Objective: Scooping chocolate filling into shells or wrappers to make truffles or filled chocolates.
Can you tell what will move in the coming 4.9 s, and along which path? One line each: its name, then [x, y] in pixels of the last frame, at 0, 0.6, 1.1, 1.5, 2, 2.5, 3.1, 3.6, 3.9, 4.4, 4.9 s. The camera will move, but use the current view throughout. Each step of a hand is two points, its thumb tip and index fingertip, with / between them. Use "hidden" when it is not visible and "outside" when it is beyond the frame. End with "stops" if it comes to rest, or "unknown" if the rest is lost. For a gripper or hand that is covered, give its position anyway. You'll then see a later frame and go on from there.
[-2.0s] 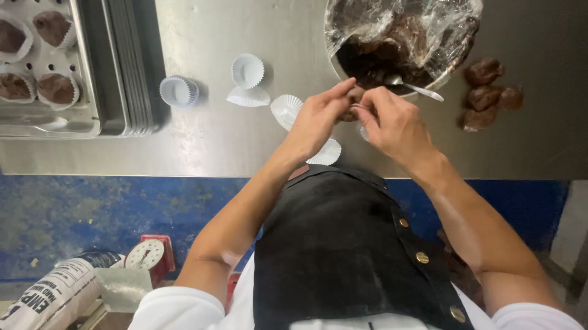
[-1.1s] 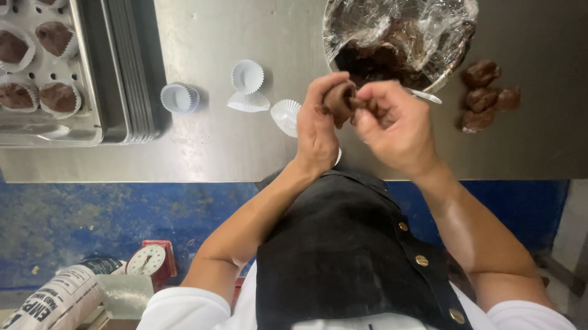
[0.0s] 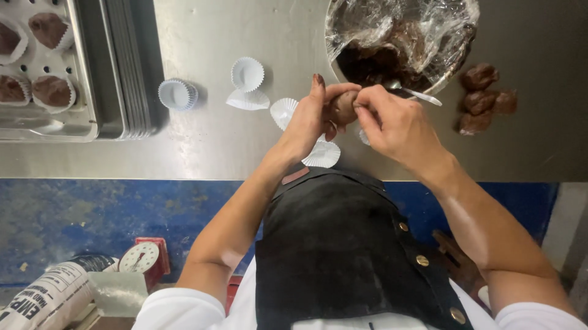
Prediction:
chocolate dough piece: [345, 107] [322, 138] [291, 127] [275, 127] [305, 109] stops
chocolate dough piece: [475, 122] [475, 122] [475, 122] [475, 122] [475, 122] [468, 146] [344, 125] [359, 131] [352, 159] [324, 120] [338, 92]
metal spoon: [414, 93] [414, 93] [414, 93] [414, 93] [414, 93] [414, 93] [414, 93] [414, 93] [414, 93] [407, 86] [389, 67]
white paper cup liner: [285, 113] [285, 113] [285, 113] [274, 127] [308, 103] stops
left hand: [314, 76]/[358, 93] [297, 113]/[333, 121] [241, 137]/[254, 131] [248, 119]/[280, 107] [244, 117]/[263, 110] [308, 91]/[337, 78] [291, 61]/[357, 4] [329, 62]/[372, 48] [363, 176]/[378, 151] [317, 107]/[325, 103] [339, 95]/[339, 87]
right hand: [357, 112]/[360, 103] [335, 141]/[337, 135] [293, 136]/[290, 120] [282, 138]/[270, 109] [417, 126]/[415, 124] [510, 136]/[481, 131] [328, 75]/[405, 4] [377, 132]/[396, 93] [403, 133]/[395, 126] [408, 94]/[411, 88] [393, 71]/[396, 83]

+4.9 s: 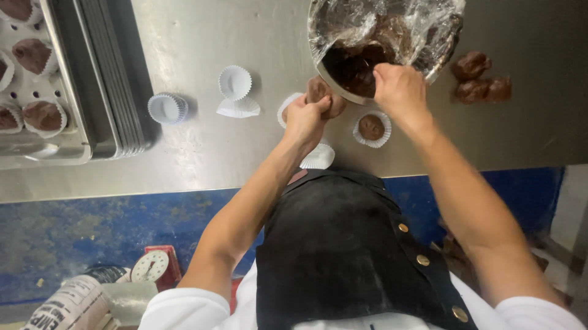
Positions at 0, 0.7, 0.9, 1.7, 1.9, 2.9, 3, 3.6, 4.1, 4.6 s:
chocolate dough piece: [324, 97] [344, 85] [342, 77] [314, 91] [321, 93] [342, 110] [342, 112] [343, 126] [346, 108] [338, 120]
metal spoon: [372, 70] [363, 90] [368, 94] [392, 88] stops
left hand: [326, 100]/[326, 91] [320, 74]/[342, 68] [317, 69]/[340, 65] [307, 86]/[316, 70] [317, 91]/[322, 69] [343, 115]/[356, 92] [343, 114]/[355, 93] [335, 127]/[357, 101] [337, 107]/[341, 85] [320, 97]/[344, 89]
right hand: [377, 72]/[381, 84] [372, 110]/[370, 93] [380, 120]/[377, 98] [399, 95]/[400, 88] [397, 97]/[403, 84] [364, 118]/[367, 97] [362, 117]/[365, 108] [356, 126]/[357, 118] [356, 120]/[362, 100] [348, 126]/[356, 115]

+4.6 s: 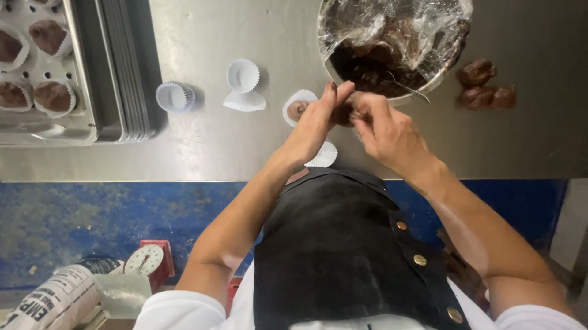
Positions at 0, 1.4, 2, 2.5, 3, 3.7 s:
chocolate dough piece: [345, 112] [339, 110] [338, 114] [337, 97] [334, 106] [342, 108]
left hand: [329, 87]/[353, 82] [314, 77]/[359, 88] [315, 72]/[363, 99] [292, 66]/[341, 73] [299, 80]/[343, 87] [258, 129]/[246, 125]
right hand: [356, 118]/[364, 107] [355, 111]/[357, 100] [350, 117]/[353, 109] [354, 108]/[358, 101] [347, 111]/[350, 104] [336, 123]/[342, 95]

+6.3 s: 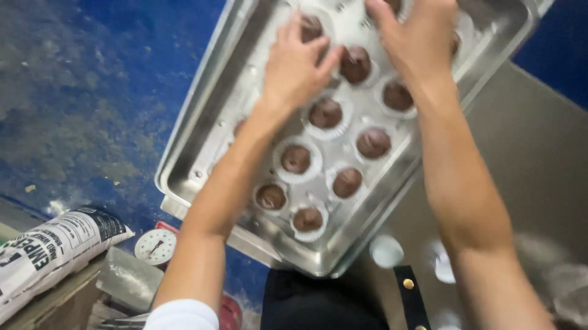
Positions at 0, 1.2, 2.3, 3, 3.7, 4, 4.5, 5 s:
chocolate dough piece: outside outside hidden [475, 324] [440, 276] [461, 265] [491, 289] [498, 281]
metal spoon: outside outside outside outside outside [558, 329] outside outside
left hand: [340, 51]/[325, 38] outside outside outside outside/[497, 321] outside/[519, 318] outside outside
right hand: [369, 2]/outside outside outside outside outside outside outside outside

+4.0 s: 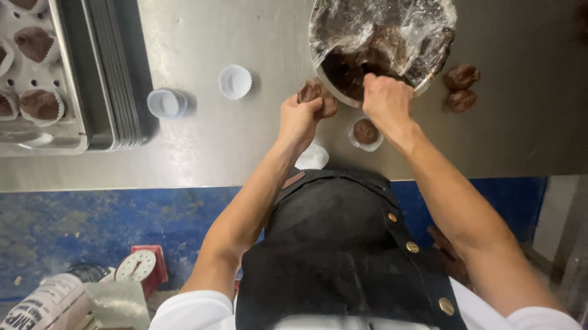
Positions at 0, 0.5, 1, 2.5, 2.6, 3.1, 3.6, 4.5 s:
chocolate dough piece: [317, 98] [345, 99] [335, 83] [353, 98] [361, 103] [351, 116] [352, 101] [349, 111]
metal spoon: [367, 75] [375, 90] [374, 102] hidden hidden hidden hidden [397, 96]
left hand: [320, 99]/[321, 87] [325, 84]/[348, 85] [315, 66]/[337, 66] [354, 101]/[360, 78] [361, 107]/[370, 85] [356, 123]/[371, 107] [350, 98]/[358, 76] [336, 86]/[344, 61]
right hand: [371, 82]/[373, 87] [392, 105]/[389, 95] [393, 125]/[388, 104] [373, 107]/[379, 105] [376, 112]/[386, 108] [368, 125]/[372, 115] [364, 117]/[373, 109] [356, 122]/[360, 99]

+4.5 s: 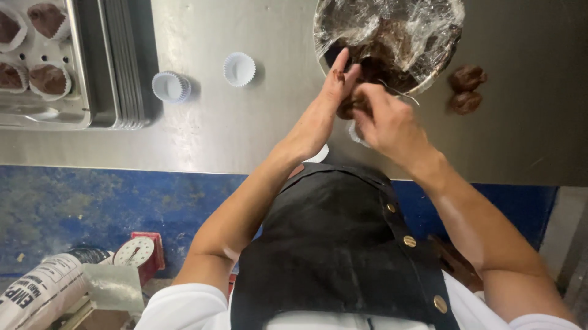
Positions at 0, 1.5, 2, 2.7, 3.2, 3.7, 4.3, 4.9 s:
chocolate dough piece: [350, 105] [338, 108] [314, 123] [292, 149] [308, 108] [313, 108] stops
chocolate dough piece: [465, 102] [465, 102] [465, 102] [465, 102] [465, 102] [467, 99] [410, 111] [312, 131]
white paper cup liner: [318, 153] [318, 153] [318, 153] [298, 145] [311, 104] stops
white paper cup liner: hidden hidden hidden hidden [252, 142] [272, 133] stops
left hand: [333, 71]/[344, 49] [303, 74]/[350, 90] [279, 94]/[331, 100] [262, 129]/[279, 134] [238, 106]/[262, 112] [240, 97]/[240, 90] [286, 93]/[334, 68] [284, 56]/[346, 38]
right hand: [354, 113]/[359, 89] [357, 110]/[360, 104] [331, 133]/[331, 125] [299, 159]/[289, 147] [312, 118]/[316, 95] [467, 96]/[477, 91] [367, 153]/[363, 86] [404, 104]/[397, 37]

